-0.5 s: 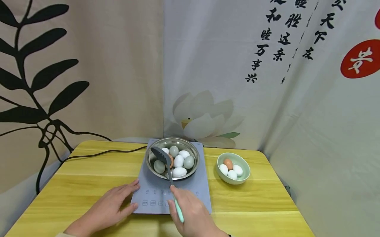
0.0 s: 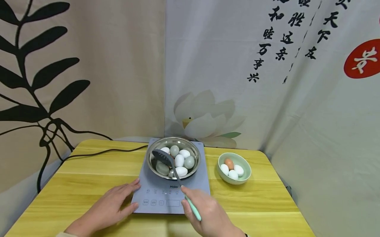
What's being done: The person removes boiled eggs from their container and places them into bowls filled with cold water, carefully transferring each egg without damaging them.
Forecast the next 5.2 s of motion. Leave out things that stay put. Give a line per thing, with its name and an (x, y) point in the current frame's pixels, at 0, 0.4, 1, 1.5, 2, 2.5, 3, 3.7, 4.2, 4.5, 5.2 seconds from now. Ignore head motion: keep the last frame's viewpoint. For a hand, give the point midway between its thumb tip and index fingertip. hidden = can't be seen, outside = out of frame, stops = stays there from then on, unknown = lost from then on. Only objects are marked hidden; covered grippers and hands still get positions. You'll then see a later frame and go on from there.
slotted spoon with mint handle: (178, 180) (180, 182) (180, 182) (192, 171) (198, 164) (254, 163) (265, 173) (262, 169) (215, 165) (188, 168) (180, 174)
grey-green egg: (162, 168) (166, 170) (166, 171) (163, 168) (164, 158) (219, 150) (239, 160) (236, 165) stops
brown egg: (169, 162) (169, 162) (169, 162) (169, 162) (169, 162) (169, 162) (169, 162) (169, 162) (169, 162) (169, 162) (163, 170)
right hand: (179, 196) (184, 199) (185, 196) (203, 174) (216, 163) (268, 165) (275, 175) (264, 180) (226, 178) (192, 181) (183, 183)

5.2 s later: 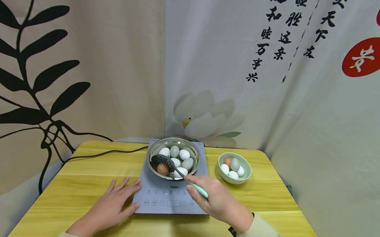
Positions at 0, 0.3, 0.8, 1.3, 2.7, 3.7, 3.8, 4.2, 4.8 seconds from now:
slotted spoon with mint handle: (180, 174) (187, 170) (198, 163) (252, 164) (252, 164) (202, 174) (200, 174) (198, 176) (197, 168)
brown egg: (163, 169) (163, 167) (167, 161) (224, 154) (230, 172) stops
white egg: (181, 172) (181, 172) (181, 172) (181, 172) (181, 172) (178, 172) (176, 172) (173, 172) (164, 169)
right hand: (183, 182) (196, 176) (216, 161) (265, 165) (258, 174) (210, 185) (208, 186) (208, 186) (212, 166)

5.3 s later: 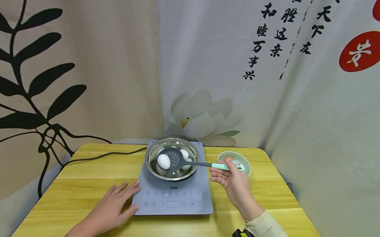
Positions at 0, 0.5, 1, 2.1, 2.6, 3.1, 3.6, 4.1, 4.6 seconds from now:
slotted spoon with mint handle: (201, 164) (252, 161) (265, 170) (247, 166) (204, 165) (192, 168) (189, 178) (189, 177) (194, 168)
white egg: (164, 161) (214, 150) (230, 159) (224, 163) stops
white egg: (173, 161) (173, 161) (173, 161) (173, 161) (173, 161) (171, 162) (164, 172) (164, 172) (161, 169)
right hand: (218, 160) (267, 162) (277, 170) (248, 178) (213, 179) (195, 181) (195, 190) (198, 186) (209, 163)

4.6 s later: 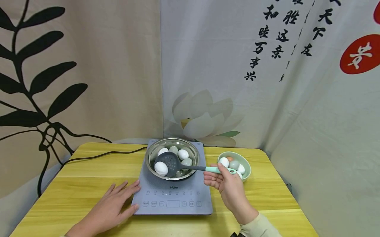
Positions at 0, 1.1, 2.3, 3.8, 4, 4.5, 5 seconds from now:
slotted spoon with mint handle: (195, 168) (274, 179) (259, 180) (201, 163) (201, 163) (201, 158) (200, 161)
white egg: (161, 169) (239, 164) (239, 173) stops
grey-green egg: (186, 163) (186, 163) (186, 163) (185, 166) (184, 169) (171, 172) (162, 165)
right hand: (210, 164) (287, 181) (263, 197) (210, 171) (210, 169) (214, 154) (216, 153)

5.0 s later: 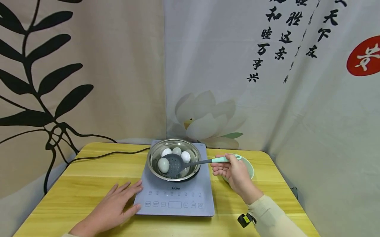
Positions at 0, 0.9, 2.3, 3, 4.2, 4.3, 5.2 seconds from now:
slotted spoon with mint handle: (200, 163) (271, 158) (233, 149) (183, 156) (182, 172) (183, 173) (195, 171)
grey-green egg: (163, 165) (239, 155) (230, 159) stops
white egg: (166, 153) (166, 153) (166, 153) (166, 153) (163, 170) (164, 171) (168, 173)
right hand: (217, 155) (280, 155) (242, 156) (183, 164) (186, 183) (188, 185) (207, 174)

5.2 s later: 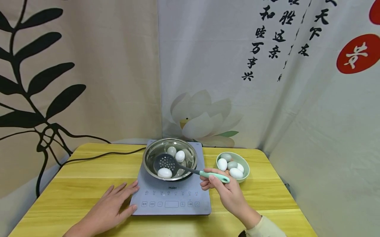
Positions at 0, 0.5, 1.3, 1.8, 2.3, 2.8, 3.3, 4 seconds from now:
slotted spoon with mint handle: (191, 170) (195, 166) (256, 156) (269, 165) (264, 166) (264, 166) (253, 158) (200, 154)
white egg: (164, 173) (162, 170) (222, 149) (241, 158) (242, 169) stops
right hand: (203, 173) (211, 162) (269, 157) (280, 167) (270, 173) (271, 173) (263, 164) (205, 166)

